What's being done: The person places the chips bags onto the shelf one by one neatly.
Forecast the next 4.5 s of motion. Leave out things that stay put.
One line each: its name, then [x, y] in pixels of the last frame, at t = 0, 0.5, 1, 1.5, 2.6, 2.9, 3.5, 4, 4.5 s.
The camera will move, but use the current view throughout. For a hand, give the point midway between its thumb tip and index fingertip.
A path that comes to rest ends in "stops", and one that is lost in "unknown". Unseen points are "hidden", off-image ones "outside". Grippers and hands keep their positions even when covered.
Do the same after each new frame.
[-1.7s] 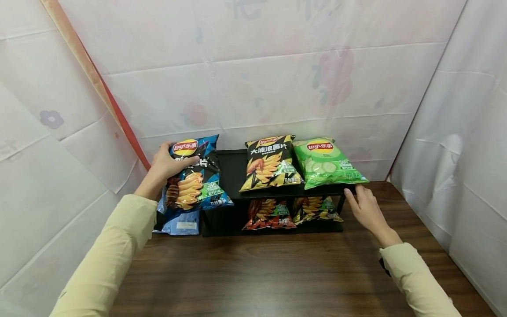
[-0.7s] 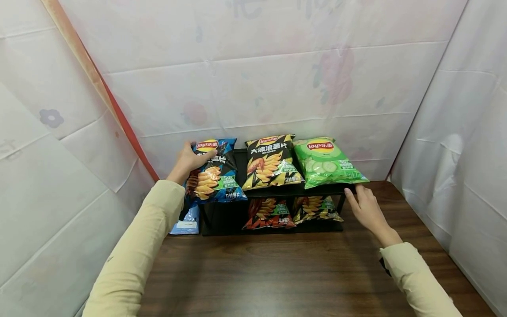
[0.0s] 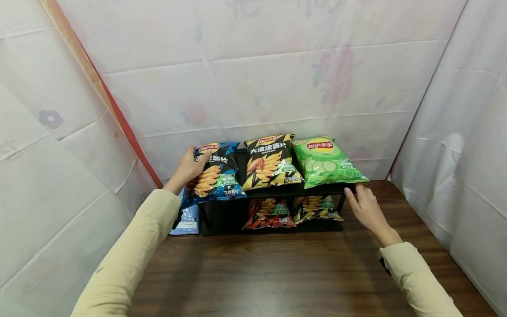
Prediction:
dark blue and black Lay's chips bag: [215, 173] [215, 173] [217, 170] [220, 165] stops
light blue Lay's lime chips bag: [184, 215] [184, 215] [184, 215] [184, 215] [184, 215] [184, 215] [184, 215] [184, 215] [175, 207]
left hand: [194, 147] [201, 165] [205, 177] [209, 170] [209, 168] [196, 162] [168, 177] [172, 200] [181, 208]

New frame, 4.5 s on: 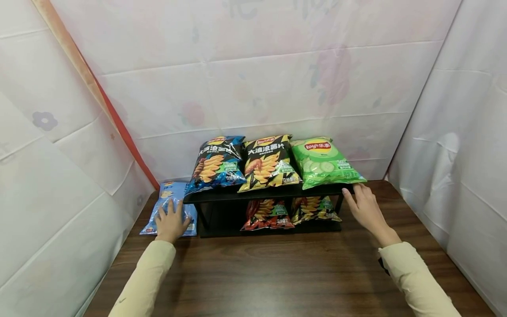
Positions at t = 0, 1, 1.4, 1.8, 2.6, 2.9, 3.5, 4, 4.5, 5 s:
light blue Lay's lime chips bag: [171, 208] [169, 210] [168, 213] [167, 214] [165, 215] [163, 215] [161, 215] [159, 215] [163, 211] [170, 209]
left hand: [178, 210] [180, 219] [180, 223] [181, 221] [182, 220] [182, 217] [176, 212] [170, 208] [166, 204] [161, 199]

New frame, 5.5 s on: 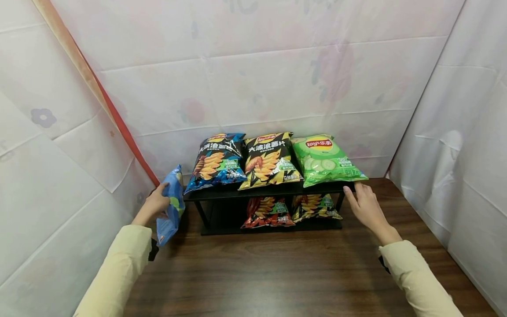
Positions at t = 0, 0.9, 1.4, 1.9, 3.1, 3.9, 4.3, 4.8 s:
light blue Lay's lime chips bag: [170, 206] [170, 208] [170, 206] [171, 202] [161, 211] [160, 213] stops
left hand: [158, 193] [155, 201] [153, 200] [150, 199] [142, 208] [146, 210] [145, 208] [149, 208]

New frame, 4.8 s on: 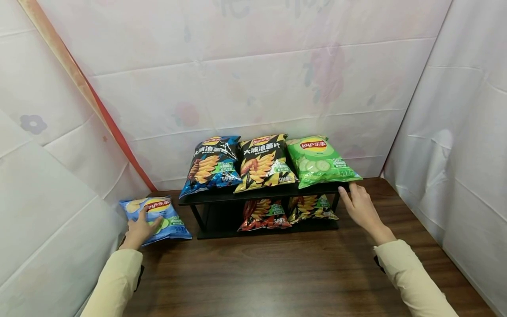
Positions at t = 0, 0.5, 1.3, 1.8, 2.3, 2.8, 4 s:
light blue Lay's lime chips bag: [155, 220] [157, 223] [158, 226] [162, 227] [162, 227] [162, 227] [157, 224]

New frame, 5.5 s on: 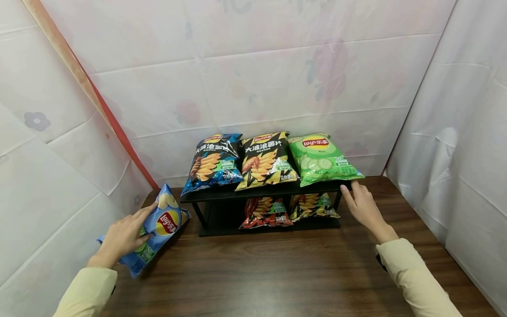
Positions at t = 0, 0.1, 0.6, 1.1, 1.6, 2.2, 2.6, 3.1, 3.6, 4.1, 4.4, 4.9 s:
light blue Lay's lime chips bag: [152, 231] [152, 231] [151, 232] [149, 236] [151, 239] [167, 241] [179, 240] [192, 238] [202, 235] [207, 232] [212, 229] [216, 224]
left hand: [147, 220] [147, 221] [148, 223] [144, 230] [145, 235] [162, 235] [175, 232] [186, 225] [191, 218] [194, 215] [198, 213] [200, 206]

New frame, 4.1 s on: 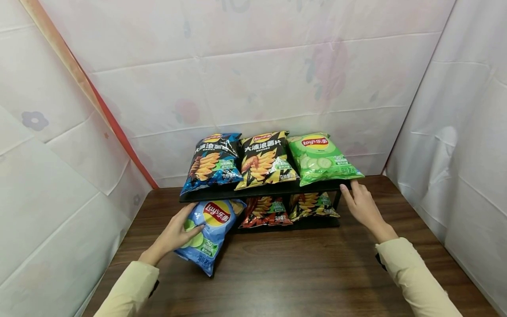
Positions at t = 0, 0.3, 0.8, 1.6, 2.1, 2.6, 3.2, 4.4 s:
light blue Lay's lime chips bag: [207, 232] [212, 229] [215, 224] [220, 219] [220, 219] [220, 219] [219, 219] [224, 211]
left hand: [193, 214] [198, 212] [200, 206] [205, 200] [207, 200] [214, 207] [218, 225] [218, 214]

